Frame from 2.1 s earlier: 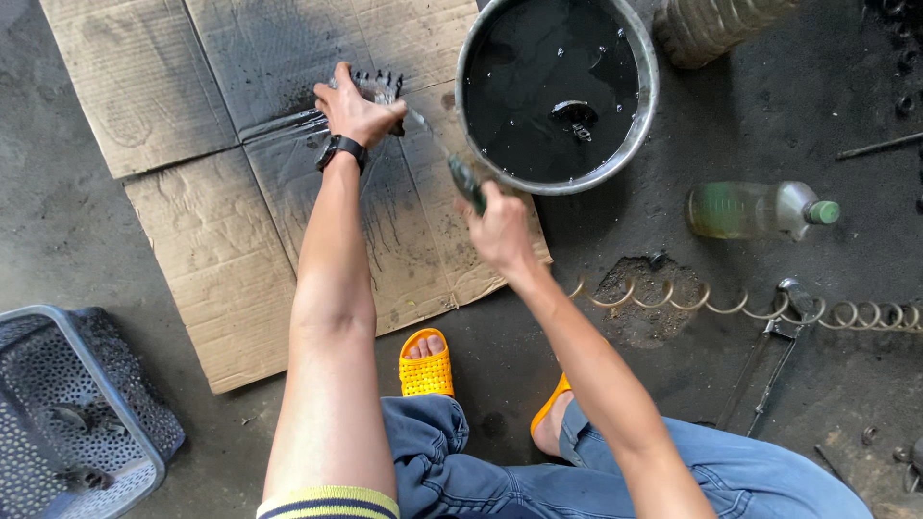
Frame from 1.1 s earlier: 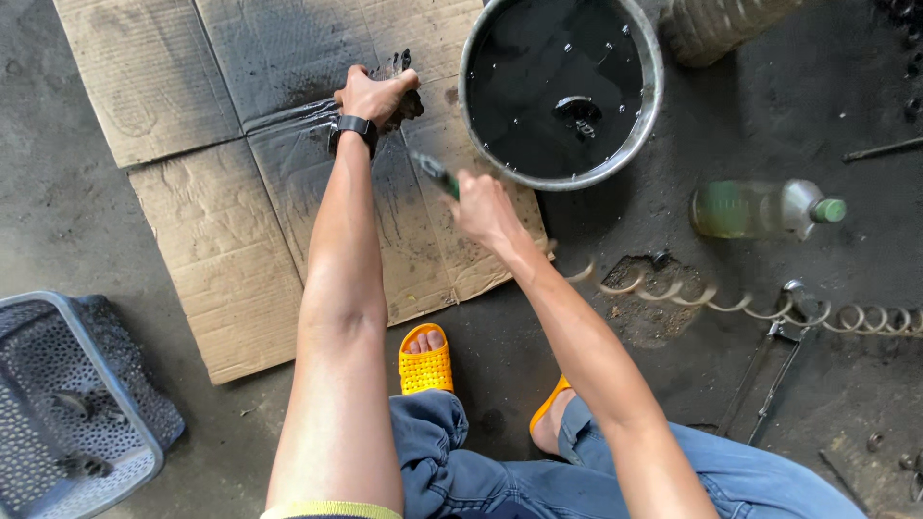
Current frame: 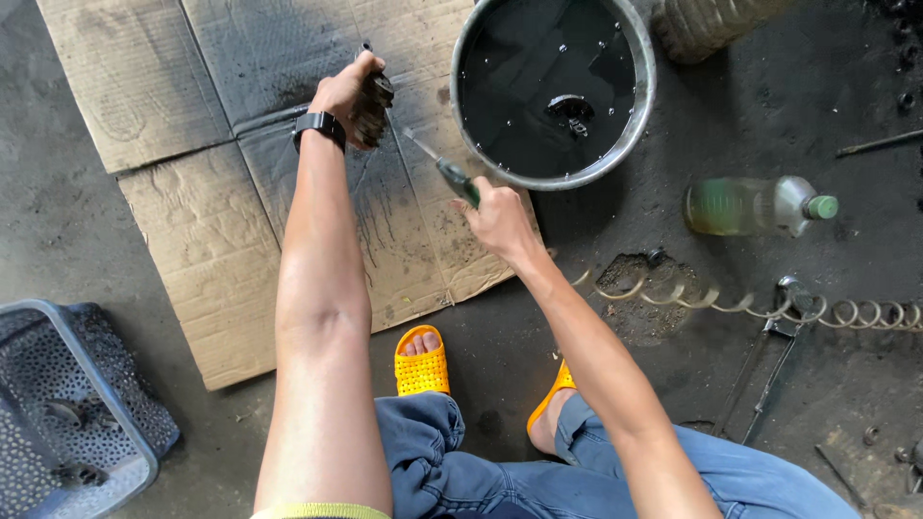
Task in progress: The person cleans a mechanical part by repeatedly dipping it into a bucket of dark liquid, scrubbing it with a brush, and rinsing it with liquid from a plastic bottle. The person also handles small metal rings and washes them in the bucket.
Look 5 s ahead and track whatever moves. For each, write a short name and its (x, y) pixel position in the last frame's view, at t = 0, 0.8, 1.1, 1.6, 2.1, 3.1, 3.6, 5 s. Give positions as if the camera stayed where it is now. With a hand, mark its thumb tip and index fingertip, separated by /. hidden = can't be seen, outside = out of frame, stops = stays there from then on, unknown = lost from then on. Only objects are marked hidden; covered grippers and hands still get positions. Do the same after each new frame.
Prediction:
dark metal engine part: (371, 98) (367, 85) (364, 97) (369, 109) (378, 107) (363, 83) (370, 81) (391, 78)
green air blow gun: (456, 179) (459, 186) (458, 189) (463, 153) (462, 144) (458, 176) (464, 158) (439, 258)
left hand: (380, 65)/(374, 88) (383, 74)/(340, 65) (384, 103)/(341, 71) (387, 102)/(361, 81) (393, 90)/(378, 75) (356, 60)/(360, 73) (365, 61)/(370, 72) (380, 46)/(371, 71)
right hand: (455, 199)/(471, 202) (461, 206)/(470, 204) (460, 209)/(480, 209) (465, 174)/(472, 169) (462, 168)/(478, 168) (455, 196)/(465, 191) (449, 181)/(464, 174) (464, 277)/(470, 248)

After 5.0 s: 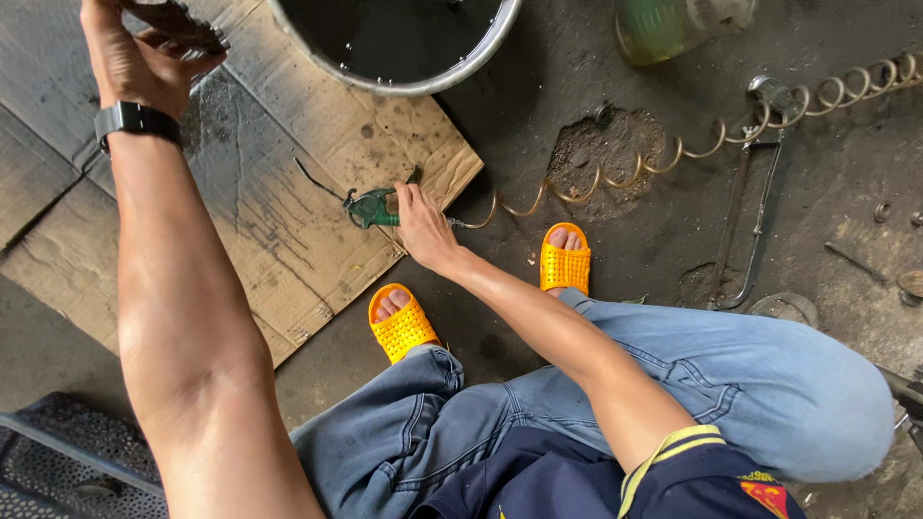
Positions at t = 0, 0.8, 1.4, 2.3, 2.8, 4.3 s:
dark metal engine part: (173, 22) outside outside outside outside outside
green air blow gun: (372, 209) (396, 197) stops
plastic bottle with green cap: (678, 23) (678, 23) outside outside outside outside
left hand: outside/(147, 23) outside outside (472, 9)/outside (473, 13)/outside outside
right hand: (404, 220)/(395, 187) (537, 139)/(534, 110) outside outside outside outside

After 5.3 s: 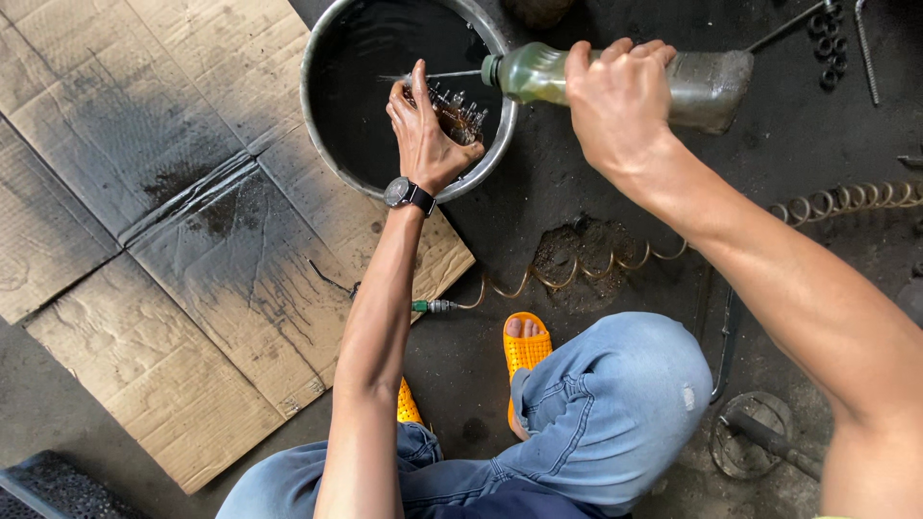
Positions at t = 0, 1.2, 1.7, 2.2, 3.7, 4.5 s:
dark metal engine part: (450, 115) (435, 111) (394, 106) (410, 112) (421, 103) (440, 31)
plastic bottle with green cap: (623, 82) (597, 120) (618, 136) (612, 125) (624, 163) (633, 150)
left hand: (480, 148)/(418, 62) (461, 136)/(412, 76) (413, 98)/(380, 87) (424, 106)/(396, 88) (403, 69)/(405, 93) (456, 60)/(419, 5)
right hand: (590, 95)/(584, 50) (585, 124)/(577, 84) (600, 136)/(588, 105) (595, 133)/(584, 95) (617, 160)/(604, 140) (608, 167)/(621, 154)

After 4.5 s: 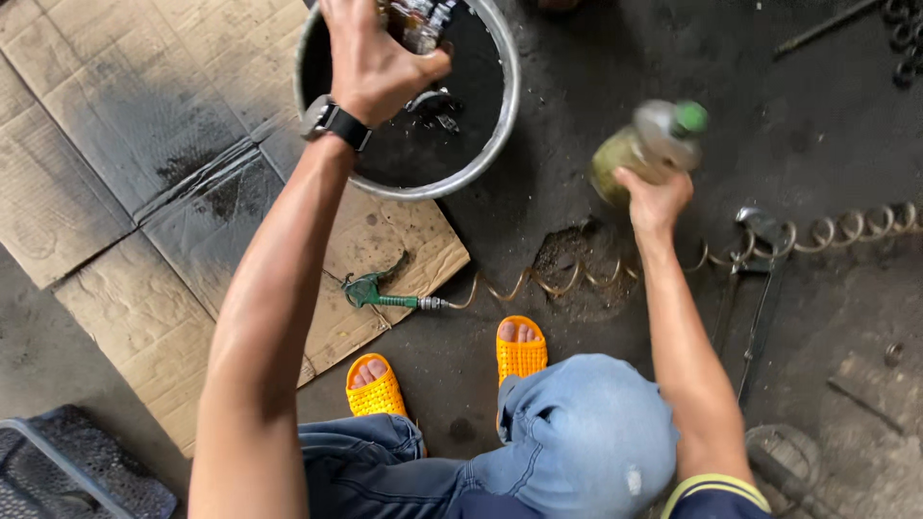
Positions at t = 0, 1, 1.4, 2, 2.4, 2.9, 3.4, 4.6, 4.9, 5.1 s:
dark metal engine part: (418, 20) (346, 61) (351, 76) (364, 87) (359, 59) (219, 130) (217, 158) (241, 148) (249, 148) (249, 145)
green air blow gun: (366, 291) (366, 291) (372, 289) (365, 269) (359, 253) (350, 227) (294, 224) (266, 185) stops
plastic bottle with green cap: (646, 153) (653, 178) stops
left hand: (436, 52)/outside (383, 95)/(316, 27) (382, 114)/(320, 40) (398, 139)/(337, 39) (394, 96)/(321, 21) (266, 158)/(180, 102) (263, 187)/(182, 135) (276, 176)/(202, 112) (278, 176)/(201, 102) (277, 177)/(204, 104)
right hand: (617, 169)/(634, 156) (428, 290)/(429, 292) (393, 300)/(397, 280) (339, 287)/(350, 274) (337, 297)/(345, 280) (349, 240)/(372, 245) (298, 233)/(328, 247) (263, 203)/(292, 213) (260, 198)/(289, 183) (267, 201)/(303, 188)

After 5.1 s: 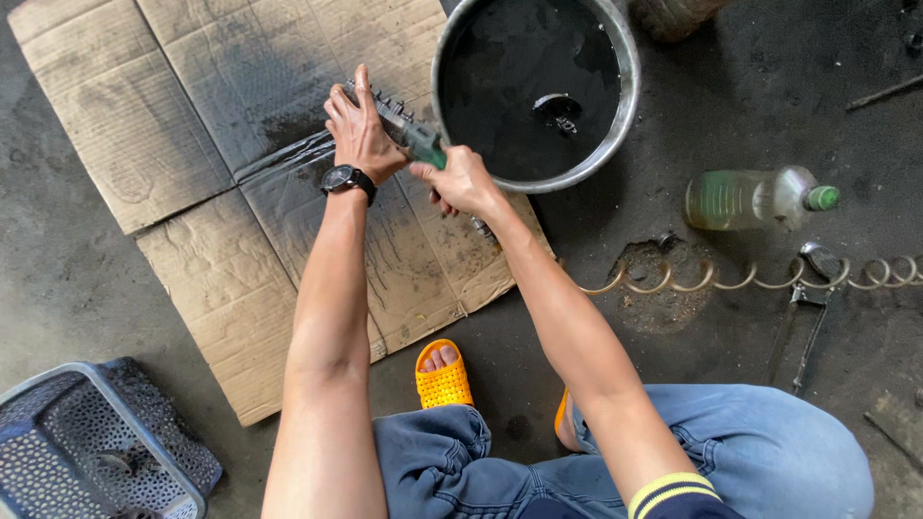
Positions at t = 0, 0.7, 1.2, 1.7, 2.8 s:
dark metal engine part: (384, 114) (356, 112) (347, 107) (362, 110) (351, 123)
green air blow gun: (424, 146) (455, 192) (450, 201) (441, 196) (455, 186)
left hand: (399, 149)/(357, 69) (380, 122)/(329, 89) (371, 108)/(322, 89) (375, 99)/(335, 94) (355, 91)/(356, 108)
right hand: (412, 166)/(436, 161) (447, 207)/(464, 209) (448, 217)/(462, 219) (439, 218)/(452, 218) (451, 201)/(471, 197)

